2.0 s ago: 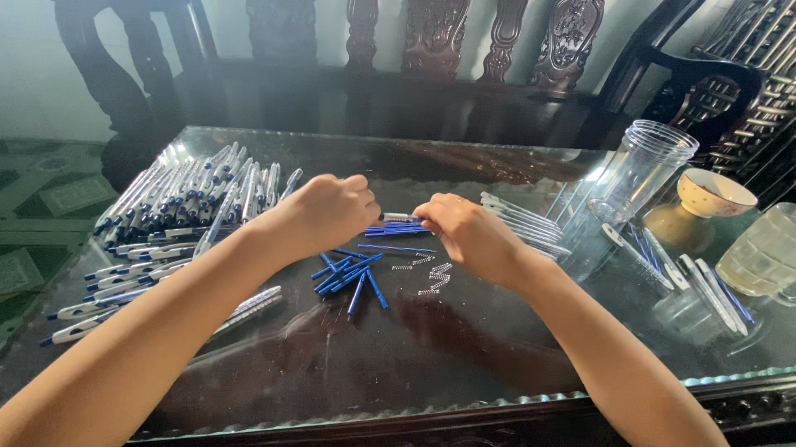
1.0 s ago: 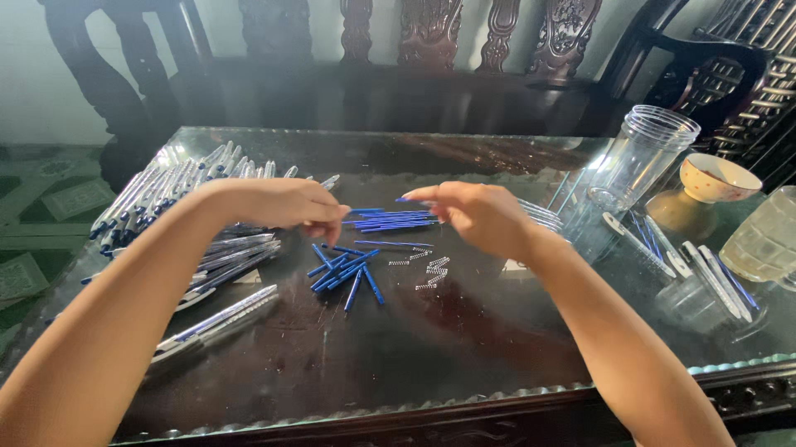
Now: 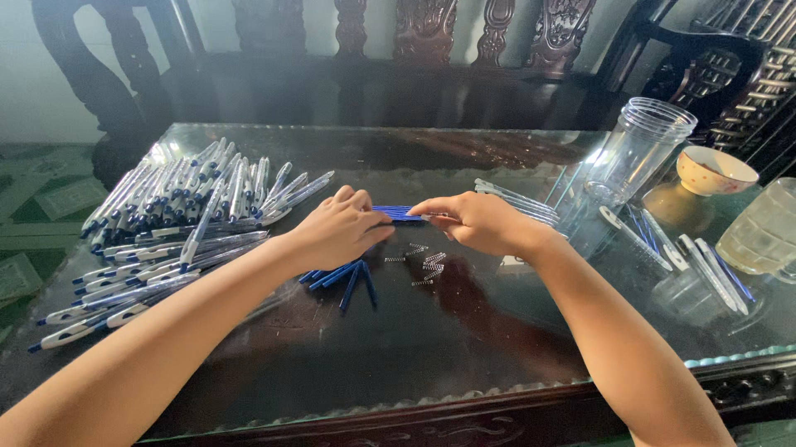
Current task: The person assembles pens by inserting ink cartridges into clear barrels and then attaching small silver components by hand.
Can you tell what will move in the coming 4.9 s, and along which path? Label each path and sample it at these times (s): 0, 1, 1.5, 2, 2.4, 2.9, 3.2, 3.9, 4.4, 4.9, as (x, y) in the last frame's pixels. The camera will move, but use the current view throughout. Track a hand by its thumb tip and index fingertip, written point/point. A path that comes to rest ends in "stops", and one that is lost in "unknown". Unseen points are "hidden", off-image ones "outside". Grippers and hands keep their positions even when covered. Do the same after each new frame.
clear and white pen barrel: (438, 217) (457, 233) (491, 184) hidden hidden hidden hidden hidden hidden hidden
clear and white pen barrel: hidden hidden hidden (254, 213) (277, 199) (401, 216) (387, 185) (404, 217) (397, 227) (417, 214)
left hand: (389, 232)/(384, 223) (356, 206)/(344, 211) (283, 218)/(276, 217) (225, 247)/(226, 229) (293, 220)/(293, 212) (387, 215)/(366, 213) (340, 165)/(320, 181) (362, 203)/(346, 224) (379, 228)/(358, 240) (385, 233)/(380, 231)
right hand: (436, 223)/(410, 218) (457, 245)/(440, 234) (497, 183)/(478, 176) (490, 187)/(478, 177) (452, 180)/(442, 166) (407, 214)/(395, 221) (428, 185)/(421, 200) (402, 226)/(400, 225) (399, 240)/(393, 233) (405, 229)/(397, 214)

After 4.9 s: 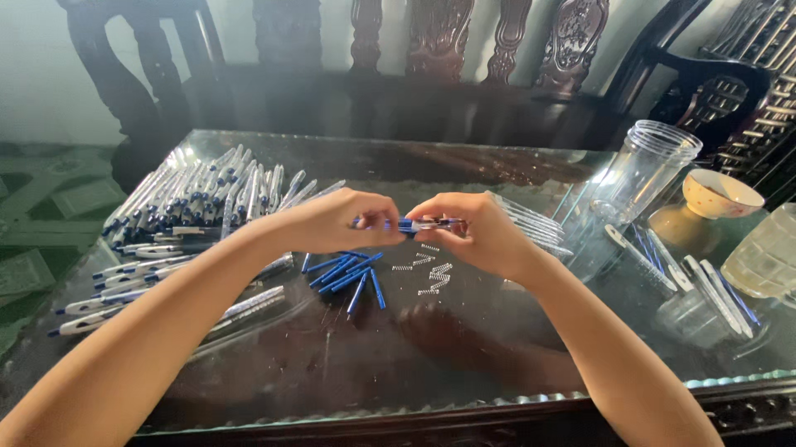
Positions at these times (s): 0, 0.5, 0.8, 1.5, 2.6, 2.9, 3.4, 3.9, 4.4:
clear and white pen barrel: (428, 225) (432, 225) (428, 223) (423, 217) (438, 229) (465, 227) (473, 213) (496, 206) hidden
clear and white pen barrel: hidden hidden hidden hidden hidden hidden hidden (301, 196) (376, 175)
left hand: (397, 242)/(392, 240) (403, 220)/(383, 228) (399, 220)/(386, 227) (413, 209)/(401, 229) (406, 232)/(400, 217) (372, 210)/(358, 223) (334, 200)/(326, 193) (283, 203)/(280, 192) (334, 183)/(331, 178)
right hand: (416, 239)/(409, 223) (415, 232)/(414, 221) (410, 232)/(407, 222) (438, 224)/(429, 226) (432, 236)/(414, 228) (459, 239)/(441, 233) (475, 219)/(471, 216) (486, 206)/(480, 193) (444, 205)/(441, 170)

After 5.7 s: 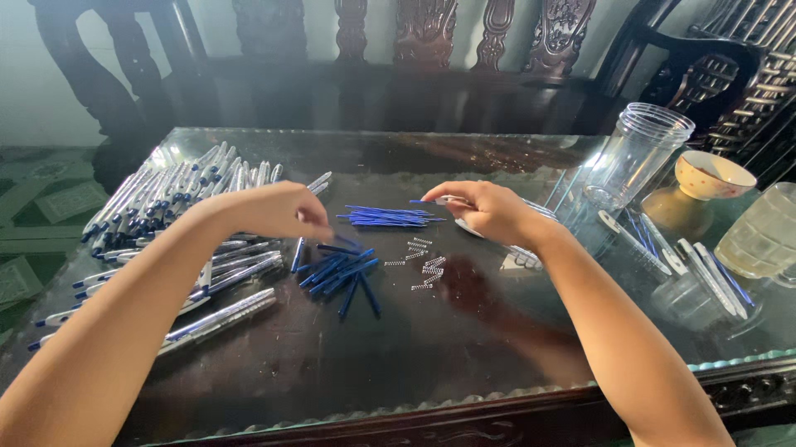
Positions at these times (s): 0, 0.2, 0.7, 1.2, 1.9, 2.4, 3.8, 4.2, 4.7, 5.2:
clear and white pen barrel: (453, 201) (444, 208) (453, 213) (470, 213) (488, 187) hidden hidden hidden hidden hidden
clear and white pen barrel: hidden hidden hidden hidden hidden (395, 198) (448, 181) (435, 200) (447, 218) (437, 201)
thin blue ink refill: hidden hidden hidden hidden hidden hidden (413, 175) (393, 195) (385, 206) (385, 202)
left hand: (330, 237)/(328, 240) (355, 251)/(334, 235) (359, 214)/(347, 217) (328, 198)/(321, 192) (282, 215)/(274, 209) (366, 202)/(366, 203) (334, 210)/(332, 227) (374, 238)/(353, 213) (352, 199)/(344, 205) (356, 199)/(347, 205)
right hand: (451, 206)/(425, 202) (439, 213)/(410, 208) (454, 222)/(427, 222) (474, 217)/(462, 213) (484, 187)/(478, 174) (393, 226)/(383, 173) (451, 187)/(428, 176) (434, 207)/(410, 194) (448, 233)/(428, 221) (431, 212)/(432, 208)

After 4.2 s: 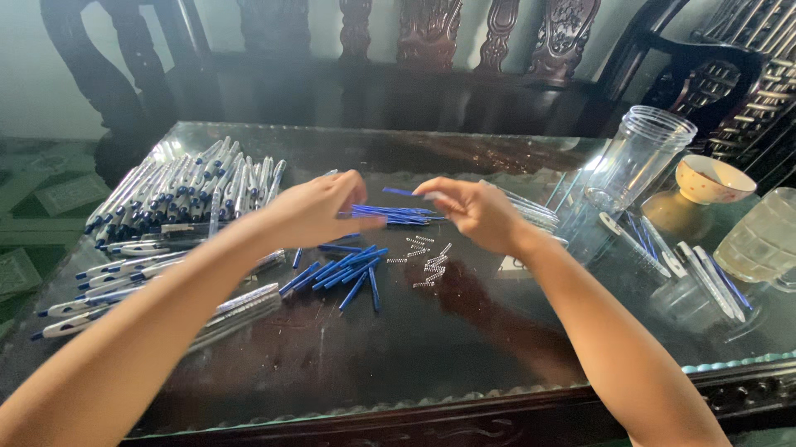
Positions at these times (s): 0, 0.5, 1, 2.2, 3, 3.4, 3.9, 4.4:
clear and white pen barrel: (440, 197) (452, 216) (441, 198) (472, 174) (466, 194) stops
clear and white pen barrel: hidden hidden hidden hidden (385, 208) (395, 202) (387, 177) (398, 202)
thin blue ink refill: (398, 191) (389, 203) (389, 199) (370, 194) stops
left hand: (378, 234)/(358, 209) (356, 195)/(348, 201) (360, 195)/(350, 201) (304, 198)/(294, 190) (367, 205)/(363, 208) (393, 228)/(392, 172) (354, 175)/(336, 172) (392, 200)/(358, 194)
right hand: (438, 205)/(415, 191) (452, 231)/(432, 219) (435, 210)/(435, 206) (482, 190)/(471, 178) (395, 225)/(387, 203) (414, 197)/(406, 198) (436, 184)/(429, 183) (415, 209)/(410, 220)

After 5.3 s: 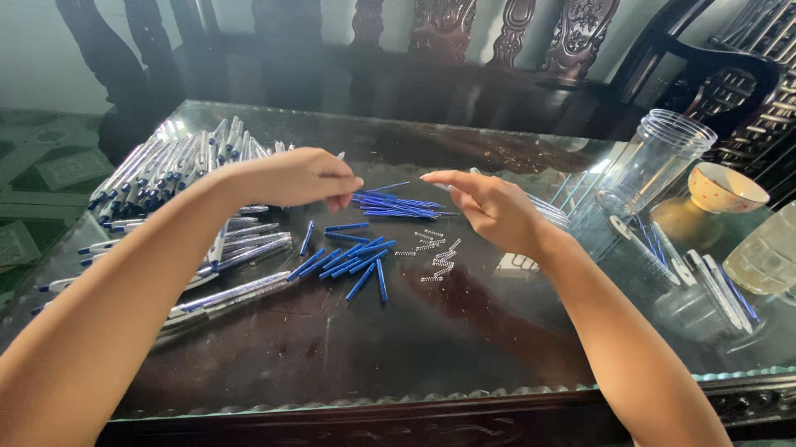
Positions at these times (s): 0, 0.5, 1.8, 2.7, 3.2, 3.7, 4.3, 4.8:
clear and white pen barrel: (448, 187) (443, 209) (470, 221) (477, 186) hidden hidden hidden hidden
clear and white pen barrel: hidden hidden hidden (331, 179) (418, 186) (410, 197) (451, 187) (433, 217)
left hand: (355, 185)/(343, 211) (390, 227)/(368, 221) (359, 194)/(349, 180) (304, 195)/(299, 182) (393, 182)/(392, 184) (388, 188)/(365, 203) (353, 213)/(346, 228) (399, 230)/(390, 218)
right hand: (458, 191)/(422, 177) (441, 215)/(427, 214) (475, 226)/(459, 221) (475, 192)/(462, 171) (416, 201)/(415, 159) (417, 205)/(413, 198) (447, 192)/(424, 181) (441, 222)/(423, 217)

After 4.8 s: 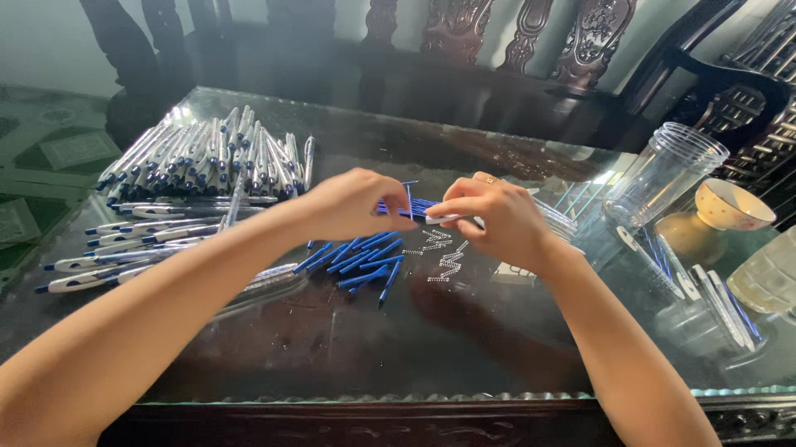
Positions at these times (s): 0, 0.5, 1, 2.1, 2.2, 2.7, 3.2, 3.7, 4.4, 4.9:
clear and white pen barrel: (445, 219) (462, 206) (474, 229) (513, 188) hidden hidden hidden hidden hidden hidden
clear and white pen barrel: hidden hidden hidden hidden hidden (429, 178) (432, 191) (424, 206) (458, 199) (437, 212)
left hand: (412, 229)/(402, 217) (397, 205)/(399, 212) (370, 197)/(370, 195) (287, 184)/(277, 179) (288, 173)/(282, 175) (416, 187)/(390, 186) (410, 183)/(390, 205) (412, 208)/(398, 220) (361, 204)/(350, 210) (416, 217)/(404, 202)
right hand: (452, 223)/(435, 218) (458, 216)/(436, 208) (475, 239)/(454, 235) (515, 193)/(511, 177) (510, 192)/(507, 174) (430, 214)/(445, 139) (443, 202)/(429, 195) (435, 213)/(419, 207) (462, 200)/(439, 194) (452, 215)/(419, 209)

